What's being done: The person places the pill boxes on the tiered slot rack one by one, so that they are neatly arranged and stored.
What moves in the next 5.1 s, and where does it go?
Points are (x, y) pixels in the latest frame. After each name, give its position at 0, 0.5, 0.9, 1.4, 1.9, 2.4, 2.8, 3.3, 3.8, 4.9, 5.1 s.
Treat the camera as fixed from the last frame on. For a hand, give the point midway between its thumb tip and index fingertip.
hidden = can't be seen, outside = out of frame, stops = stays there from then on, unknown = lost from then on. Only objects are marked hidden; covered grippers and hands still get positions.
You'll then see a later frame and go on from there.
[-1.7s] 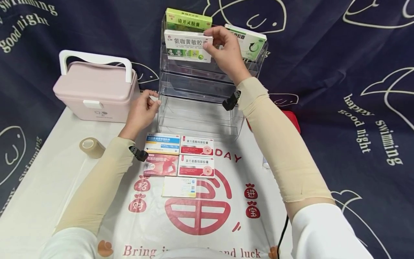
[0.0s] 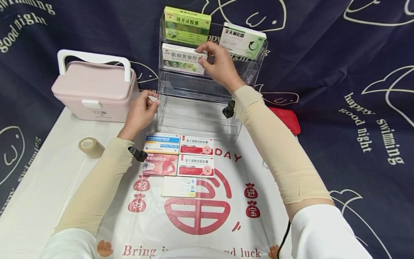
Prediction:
right hand: (202, 55) (200, 52) (209, 83) (218, 158) (215, 164) (215, 166) (215, 166) (216, 166) stops

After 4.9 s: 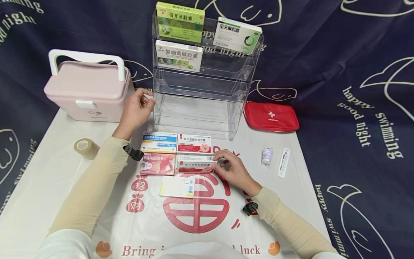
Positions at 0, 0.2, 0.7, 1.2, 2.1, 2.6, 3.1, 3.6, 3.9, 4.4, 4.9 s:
red and white pill box: (196, 163) (196, 163) (197, 162) (197, 161) (212, 126) (232, 73) (234, 47) (230, 58) stops
right hand: (217, 165) (217, 165) (217, 163) (215, 163) (234, 125) (256, 69) (258, 43) (252, 48) (252, 49) (250, 53) (252, 55)

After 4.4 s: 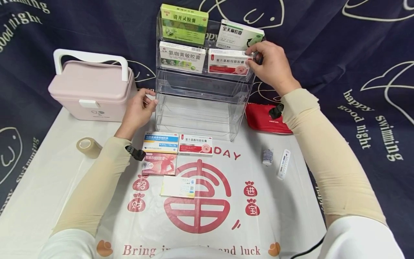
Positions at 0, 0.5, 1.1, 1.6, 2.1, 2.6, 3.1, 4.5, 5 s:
red and white pill box: (195, 144) (195, 144) (195, 144) (195, 144) (195, 144) (196, 144) (197, 151) (199, 154) (198, 156)
right hand: (253, 55) (255, 57) (256, 58) (256, 59) (243, 86) (215, 147) (216, 151) stops

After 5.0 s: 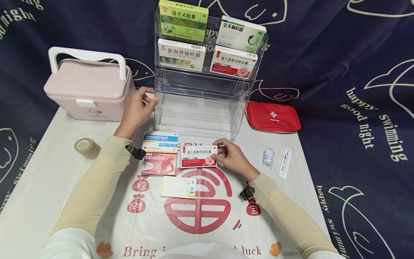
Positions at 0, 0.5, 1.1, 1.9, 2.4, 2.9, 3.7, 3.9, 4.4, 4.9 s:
red and white pill box: (199, 156) (200, 156) (202, 154) (203, 152) (203, 138) (195, 96) (188, 68) (187, 68) (182, 72) (178, 76)
right hand: (217, 151) (218, 153) (221, 153) (221, 152) (223, 137) (217, 94) (209, 62) (208, 62) (202, 66) (199, 70)

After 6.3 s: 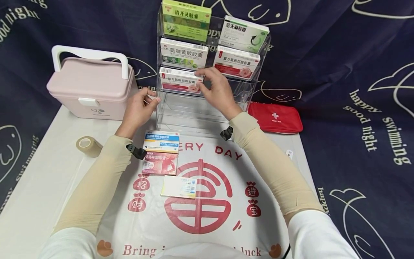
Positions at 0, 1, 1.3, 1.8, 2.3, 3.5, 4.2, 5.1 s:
right hand: (199, 77) (211, 90) (212, 133) (206, 178) (196, 185) (196, 185) (200, 182) (201, 181)

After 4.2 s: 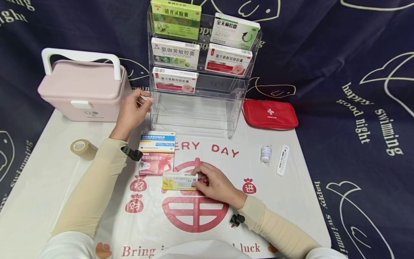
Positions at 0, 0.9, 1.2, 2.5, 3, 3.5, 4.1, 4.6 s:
yellow and white pill box: (180, 181) (180, 181) (181, 180) (218, 112) (228, 83) (230, 77) (223, 80) (221, 84)
right hand: (196, 180) (197, 180) (197, 180) (239, 111) (248, 81) (250, 74) (242, 76) (240, 79)

